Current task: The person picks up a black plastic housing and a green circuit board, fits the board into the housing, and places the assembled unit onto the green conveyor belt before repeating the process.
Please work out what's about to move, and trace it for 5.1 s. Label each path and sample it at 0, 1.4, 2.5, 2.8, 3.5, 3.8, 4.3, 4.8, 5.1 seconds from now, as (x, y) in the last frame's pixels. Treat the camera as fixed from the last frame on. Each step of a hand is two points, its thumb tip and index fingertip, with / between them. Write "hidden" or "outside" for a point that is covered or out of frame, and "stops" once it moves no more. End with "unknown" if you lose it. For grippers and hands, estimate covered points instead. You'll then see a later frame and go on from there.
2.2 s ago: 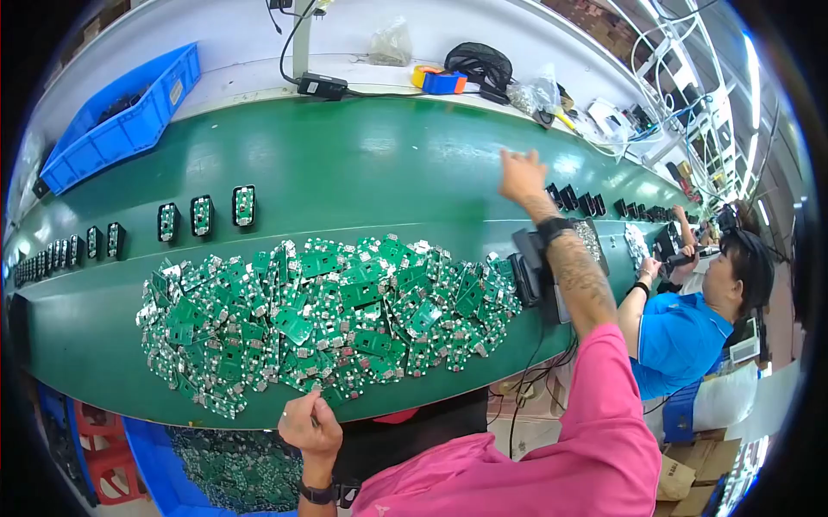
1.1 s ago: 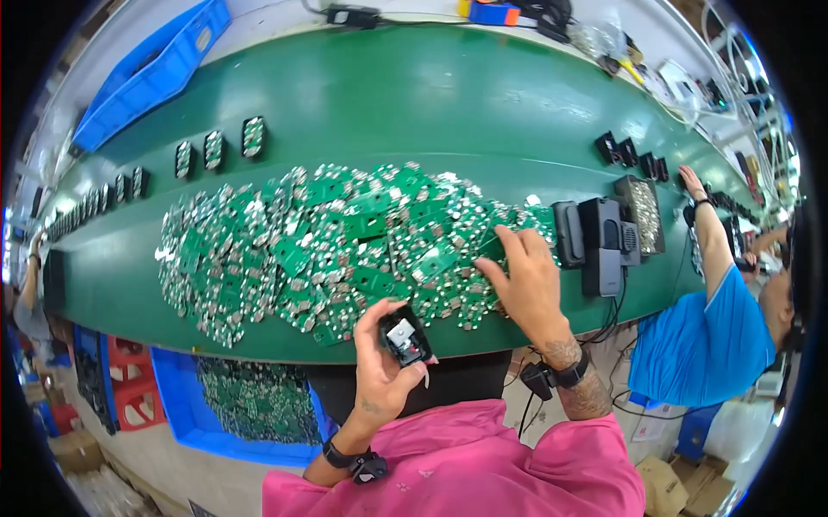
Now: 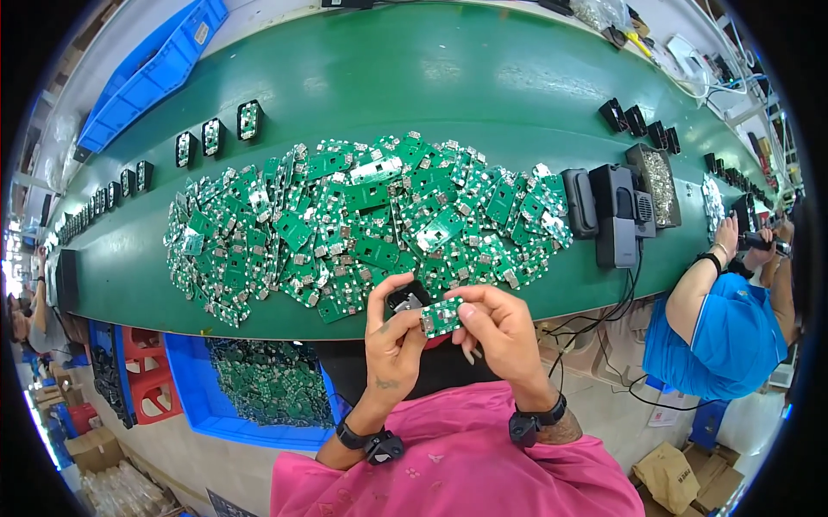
black plastic housing: (406, 299) (426, 295) (424, 298) (423, 294) (422, 295) (420, 301) (428, 305) (432, 319) (438, 310)
green circuit board: (441, 317) (431, 312) (444, 315) (432, 318) (434, 318) (434, 321) (435, 326) (454, 339) (436, 339)
left hand: (426, 322)/(429, 316) (436, 320)/(417, 272) (432, 330)/(443, 287) (426, 329)/(429, 282) (430, 328)/(432, 284) (431, 329)/(438, 292) (441, 343)/(419, 284) (438, 340)/(429, 288) (426, 328)/(427, 286)
right hand: (465, 308)/(447, 298) (455, 326)/(454, 321) (451, 333)/(463, 335) (450, 331)/(454, 328) (450, 332)/(448, 326) (448, 333)/(446, 329) (456, 322)/(460, 321) (465, 333)/(481, 344) (441, 344)/(458, 351)

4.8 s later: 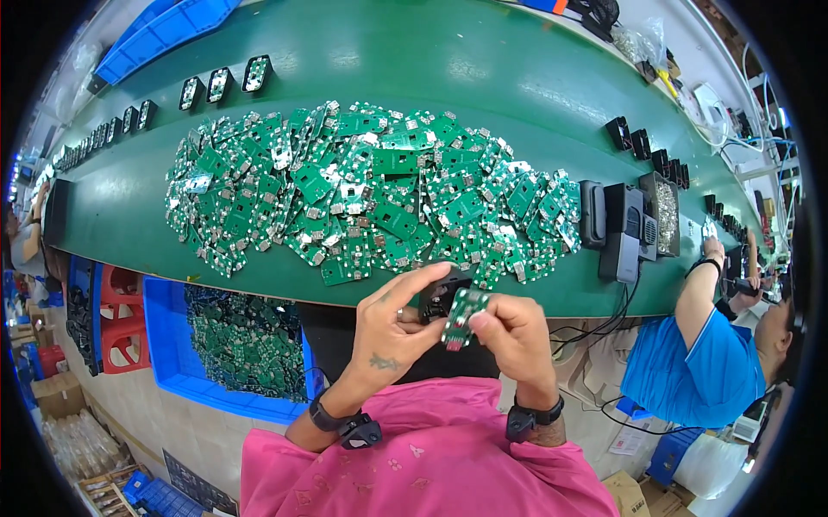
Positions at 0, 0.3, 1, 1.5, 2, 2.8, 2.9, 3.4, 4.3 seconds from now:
black plastic housing: (441, 296) (449, 288) (431, 293) (434, 298) (355, 198) (276, 67) stops
green circuit board: (463, 318) (444, 316) (432, 296) (434, 301) (358, 197) (276, 65) stops
black plastic housing: (618, 133) (618, 133) (618, 133) (618, 133) (618, 133) (618, 133) (618, 133) (618, 120) (425, 290)
left hand: (440, 320)/(440, 265) (429, 307)/(441, 263) (424, 300)/(418, 263) (422, 292)/(422, 268) (334, 248)/(306, 215) (320, 251)/(283, 231) (322, 250)/(285, 230) (344, 269)/(319, 248) (449, 325)/(458, 301)
right hand: (471, 315)/(483, 330) (446, 323)/(460, 333) (434, 304)/(453, 323) (437, 302)/(437, 261) (373, 194)/(367, 158) (430, 66)/(433, 50) (483, 66)/(484, 56) (592, 125)/(605, 115) (528, 213)/(536, 183)

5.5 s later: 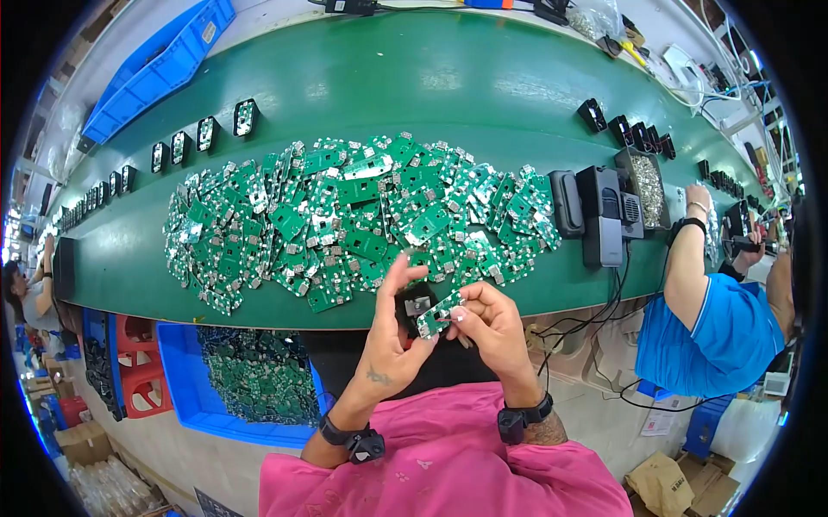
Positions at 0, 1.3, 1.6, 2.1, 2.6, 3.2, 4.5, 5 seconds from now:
black plastic housing: (417, 304) (437, 303) (430, 298) (429, 295) (424, 300) (421, 319) (390, 310) (403, 305)
green circuit board: (440, 315) (431, 320) (438, 312) (446, 313) (467, 295) (452, 301) (422, 291) (426, 285)
left hand: (440, 331)/(424, 276) (447, 325)/(442, 281) (434, 323)/(431, 280) (432, 328)/(448, 286) (444, 314)/(438, 260) (445, 315)/(443, 264) (410, 307)/(415, 258) (421, 290)/(426, 265)
right hand: (454, 313)/(453, 301) (443, 325)/(442, 318) (458, 324)/(459, 322) (455, 332)/(459, 329) (479, 300)/(476, 299) (463, 307)/(463, 309) (434, 286)/(452, 292) (429, 286)/(431, 257)

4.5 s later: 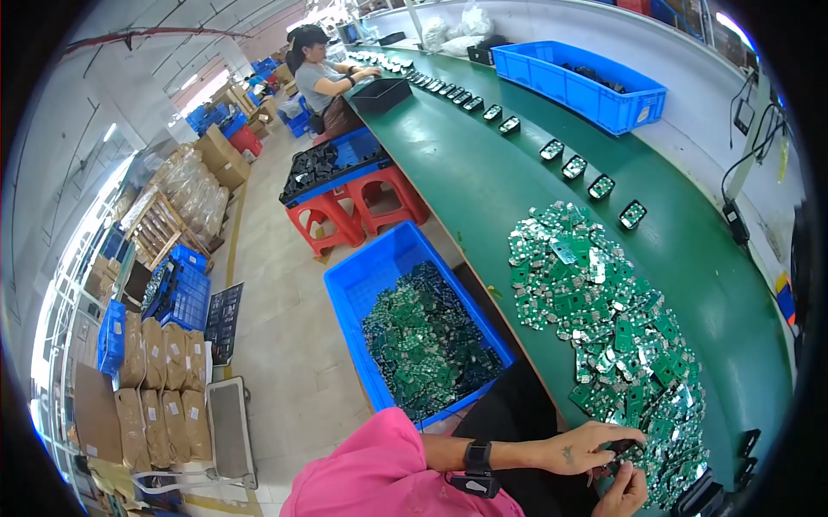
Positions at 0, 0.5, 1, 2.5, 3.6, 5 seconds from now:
black plastic housing: (620, 451) (625, 456) (628, 449) (644, 409) (641, 396) (643, 227)
green circuit board: (621, 456) (626, 456) hidden hidden hidden (644, 226)
left hand: (608, 457)/(642, 438) (623, 456)/(637, 446) (620, 442)/(633, 430) (629, 443)/(663, 405) (617, 403)/(640, 371) (571, 397)/(563, 346)
right hand: (631, 462)/(622, 474) (628, 459)/(640, 445) (618, 453)/(640, 429) (640, 426)/(659, 401) (639, 405)/(653, 382) (649, 234)/(650, 225)

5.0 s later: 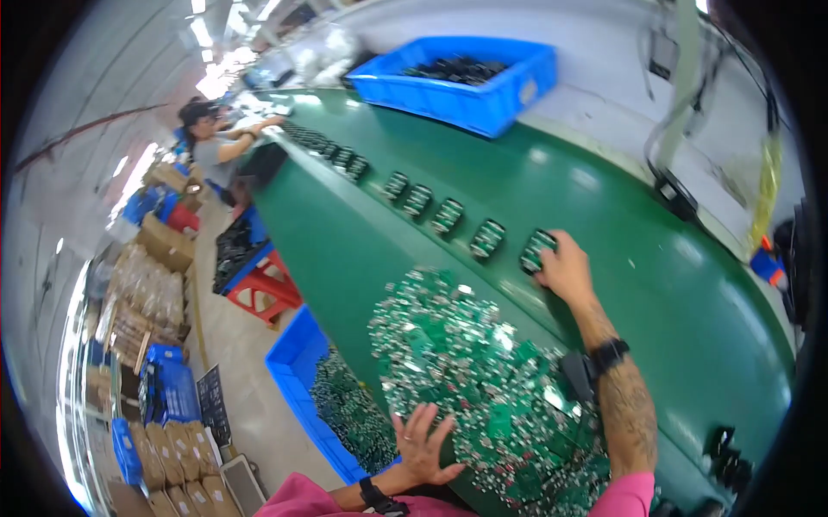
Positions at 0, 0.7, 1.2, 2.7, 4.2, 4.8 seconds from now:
black plastic housing: (537, 252) (499, 248) stops
green circuit board: (537, 249) (498, 245) stops
black plastic housing: (719, 441) (719, 441) (720, 433) hidden (510, 483) (520, 514)
left hand: (468, 465)/(451, 419) (437, 450)/(411, 405) (452, 445)/(429, 405) (511, 508)/(518, 497) (508, 473)/(517, 466) (510, 503)/(529, 507)
right hand: (551, 251)/(552, 236) (542, 291)/(559, 286) (708, 429)/(719, 423) (574, 497)/(594, 496) outside outside

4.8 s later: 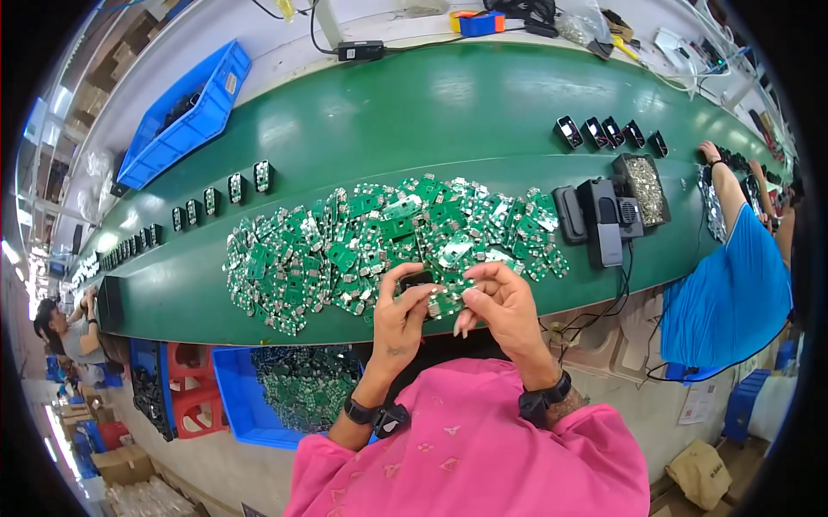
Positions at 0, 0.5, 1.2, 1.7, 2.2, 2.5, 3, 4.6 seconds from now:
black plastic housing: (414, 284) (422, 278) (429, 272) (422, 263) (427, 268) (427, 271) (413, 288) (401, 281)
green circuit board: (448, 300) (437, 293) (427, 285) (428, 279) (434, 285) (438, 284) (420, 304) (402, 282)
left hand: (421, 300)/(435, 287) (437, 306)/(417, 257) (433, 291)/(425, 254) (423, 287)/(414, 250) (430, 295)/(425, 256) (431, 299)/(428, 263) (424, 316)/(405, 272) (393, 281)/(393, 261)
right hand: (468, 294)/(465, 276) (449, 291)/(453, 275) (435, 287)/(433, 279) (444, 289)/(446, 287) (447, 297)/(453, 297) (448, 298)/(452, 298) (433, 299)/(440, 290) (406, 279)/(399, 254)

